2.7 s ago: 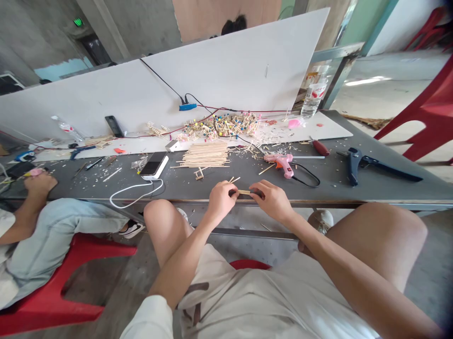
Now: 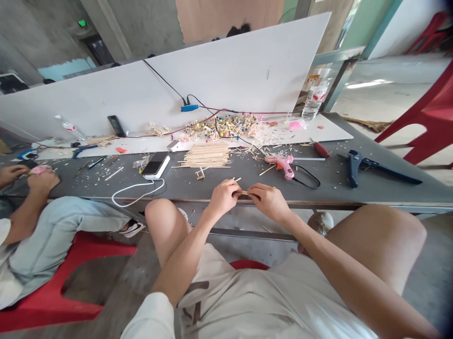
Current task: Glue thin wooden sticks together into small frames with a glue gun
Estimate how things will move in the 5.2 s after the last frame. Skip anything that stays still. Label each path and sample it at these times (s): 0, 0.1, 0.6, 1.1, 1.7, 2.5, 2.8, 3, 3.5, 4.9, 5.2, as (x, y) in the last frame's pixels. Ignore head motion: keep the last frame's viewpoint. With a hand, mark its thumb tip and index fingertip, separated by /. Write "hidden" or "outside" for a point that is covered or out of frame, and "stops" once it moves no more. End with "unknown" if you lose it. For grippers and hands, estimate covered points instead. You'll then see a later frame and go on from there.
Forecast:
right hand: (252, 193)/(247, 196) (252, 193)/(247, 196) (252, 193)/(247, 196) (251, 193)/(247, 196) (252, 194)/(247, 190) (252, 193)/(247, 191) (252, 193)/(247, 192) (252, 193)/(247, 192) (252, 194)/(248, 191) (249, 191)/(244, 192) (249, 191)/(244, 187)

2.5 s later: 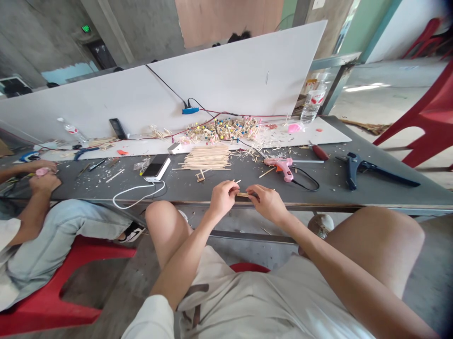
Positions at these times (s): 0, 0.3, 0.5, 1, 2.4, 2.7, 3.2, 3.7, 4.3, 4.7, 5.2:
left hand: (236, 190)/(238, 192) (242, 196)/(244, 196) (241, 195)/(243, 195) (240, 195)/(244, 194) (242, 193)/(246, 195) (242, 193)/(245, 195) (242, 195)/(246, 194) (246, 195)/(243, 195) (244, 193)/(245, 194) stops

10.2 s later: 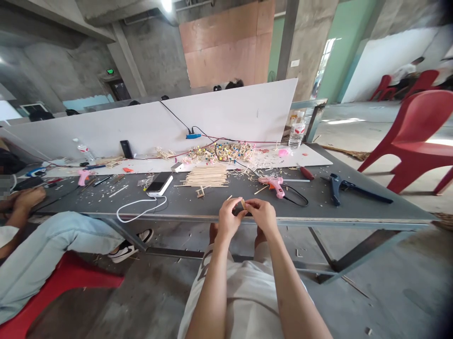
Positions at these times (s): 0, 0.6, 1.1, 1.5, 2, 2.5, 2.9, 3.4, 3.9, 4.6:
small wooden stick frame: (241, 206) (240, 207) (239, 205) (238, 205) (235, 202) (237, 201) (240, 204) (241, 204) (240, 207) (227, 201)
pink glue gun: (273, 184) (273, 184) (273, 184) (274, 182) (291, 174) (273, 187) (258, 196) (254, 198) (252, 199) (258, 207)
left hand: (245, 211)/(243, 198) (243, 210)/(242, 199) (243, 209)/(241, 199) (242, 208)/(240, 199) (239, 204)/(236, 196) (241, 205)/(234, 194) (245, 208)/(238, 197) (246, 211)/(241, 200) (246, 212)/(241, 204) (230, 204)/(228, 199)
right hand: (247, 204)/(244, 204) (256, 201)/(253, 200) (278, 188)/(281, 188) (277, 190)/(279, 190) (275, 182)/(281, 184) (260, 190)/(263, 192) (247, 198)/(249, 201) (243, 204)/(247, 210) (242, 204)/(246, 208) (245, 213)/(249, 212)

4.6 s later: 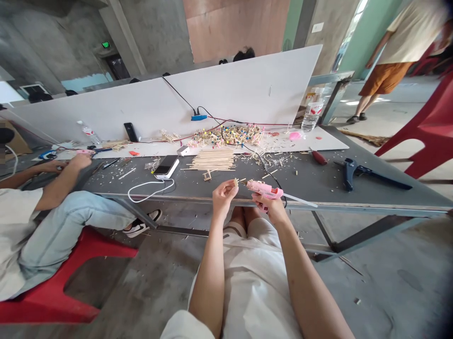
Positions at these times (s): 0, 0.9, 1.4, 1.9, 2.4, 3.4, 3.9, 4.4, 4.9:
right hand: (253, 195)/(256, 195) (255, 199)/(260, 199) stops

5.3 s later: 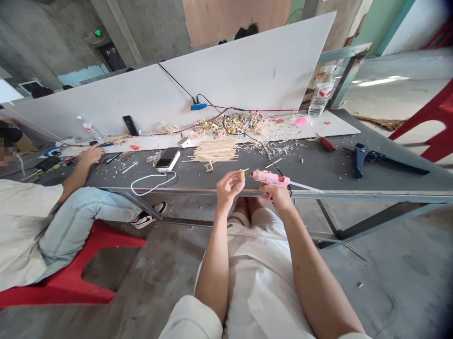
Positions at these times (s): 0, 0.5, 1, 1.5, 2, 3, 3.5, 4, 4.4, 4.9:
small wooden stick frame: (241, 176) (242, 176) (242, 177) (242, 177) (242, 177) (229, 174) (228, 173) (228, 173) (229, 173) (235, 172)
pink glue gun: (270, 179) (271, 178) (271, 178) (271, 179) (273, 178) (300, 155) (299, 158) stops
short thin wooden stick: (245, 169) (245, 169) (245, 169) (245, 169) (245, 169) (245, 169) (245, 169) (245, 169) (245, 170) (254, 170)
left hand: (245, 183)/(242, 173) (244, 184)/(243, 174) (245, 185)/(243, 174) (245, 185)/(243, 174) (245, 186)/(243, 175) (233, 178)/(230, 172) (231, 177)/(230, 172) (232, 177)/(229, 172) (233, 177)/(231, 172) (240, 177)/(236, 170)
right hand: (260, 189)/(267, 189) (260, 189)/(265, 187) (261, 188)/(269, 189) (260, 188)/(269, 190) (260, 186)/(268, 188) (298, 160)/(295, 156) (306, 163)/(310, 159) (247, 173)/(253, 169) (240, 172)/(250, 169) (253, 171)/(253, 165)

